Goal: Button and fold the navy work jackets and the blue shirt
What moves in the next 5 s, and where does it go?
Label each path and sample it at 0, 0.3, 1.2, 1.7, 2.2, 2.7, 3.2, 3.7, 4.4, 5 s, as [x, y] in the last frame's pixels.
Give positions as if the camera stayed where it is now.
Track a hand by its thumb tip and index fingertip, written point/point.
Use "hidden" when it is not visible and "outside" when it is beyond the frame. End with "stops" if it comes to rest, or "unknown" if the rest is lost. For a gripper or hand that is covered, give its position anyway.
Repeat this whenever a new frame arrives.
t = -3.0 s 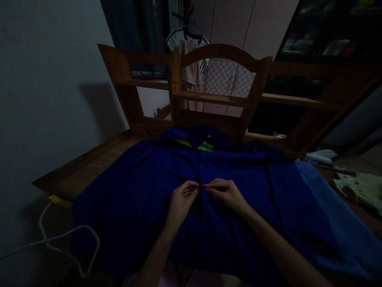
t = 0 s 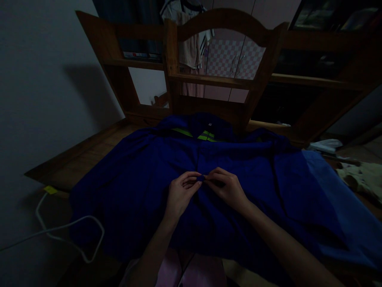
navy work jacket with reflective stripes: [202, 187] [202, 188] [197, 193] [199, 195] [199, 188] [201, 179] [200, 186] [200, 184] [201, 179] [202, 181]
left hand: [202, 182]/[201, 176] [202, 181]/[202, 176] [159, 243]/[162, 222] [174, 186]/[176, 170] [169, 157]/[169, 154] [182, 133]/[182, 130] [203, 176]/[203, 170] [202, 172]/[202, 170] [202, 168]/[205, 165] [209, 161]/[210, 159]
right hand: [209, 181]/[204, 179] [208, 183]/[202, 179] [222, 237]/[213, 217] [224, 188]/[219, 172] [231, 166]/[228, 161] [238, 140]/[235, 135] [214, 183]/[207, 182] [213, 178]/[204, 176] [211, 168]/[206, 165] [213, 163]/[214, 163]

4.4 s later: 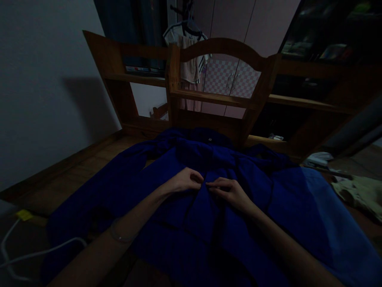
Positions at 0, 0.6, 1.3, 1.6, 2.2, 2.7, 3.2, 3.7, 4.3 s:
left hand: [203, 188]/[206, 185] [211, 182]/[211, 179] [210, 180]/[207, 180] [210, 179]/[208, 178] [211, 178]/[209, 178] [212, 182]/[209, 177] [215, 181]/[213, 175] [217, 187]/[215, 179] [212, 175]/[209, 176]
right hand: [213, 189]/[208, 185] [215, 184]/[216, 183] [214, 186]/[212, 184] [214, 186]/[213, 183] [215, 184]/[218, 190] [215, 187]/[214, 189] [220, 180]/[221, 187] [220, 183]/[221, 189] [207, 225]/[204, 216]

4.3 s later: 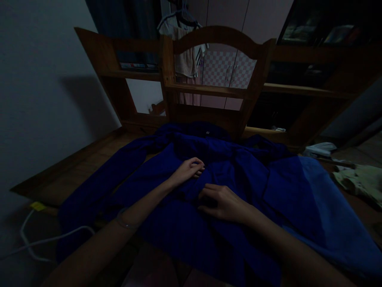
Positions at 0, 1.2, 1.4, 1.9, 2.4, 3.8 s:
navy work jacket with reflective stripes: [197, 195] [207, 205] [207, 210] [208, 204] [207, 205] [204, 207]
left hand: [207, 165]/[205, 166] [203, 191]/[203, 183] [202, 192]/[205, 181] [203, 201]/[205, 197] [199, 194]/[198, 192] [196, 192]/[195, 194]
right hand: [202, 210]/[199, 202] [208, 192]/[205, 192] [208, 204]/[204, 192] [215, 188]/[216, 183] [209, 195]/[205, 191] [202, 199]/[202, 195]

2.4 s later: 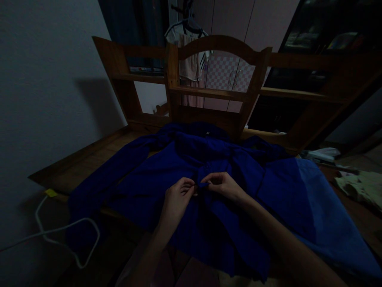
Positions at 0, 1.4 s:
right hand: [205, 187]/[202, 185] [198, 191]/[199, 188]

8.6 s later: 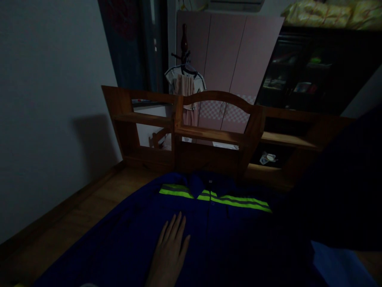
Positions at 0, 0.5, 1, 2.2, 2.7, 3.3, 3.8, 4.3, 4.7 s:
navy work jacket with reflective stripes: [209, 235] [210, 238] [204, 239] [203, 233] [205, 237] [216, 241] [216, 242] [208, 245] [208, 240]
left hand: [187, 238]/[188, 218] [187, 238]/[188, 219] [185, 239]/[187, 223] [103, 259]/[108, 235] unknown

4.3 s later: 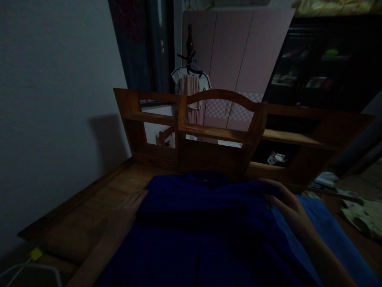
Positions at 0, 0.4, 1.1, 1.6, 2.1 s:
left hand: [133, 211]/[149, 193] [134, 233]/[148, 218] [170, 168]/[169, 170] [181, 182]/[181, 178] [173, 189]/[174, 179]
right hand: [268, 198]/[264, 183] [284, 234]/[279, 231] [279, 197]/[273, 201] [261, 202]/[263, 204] [261, 204]/[263, 204]

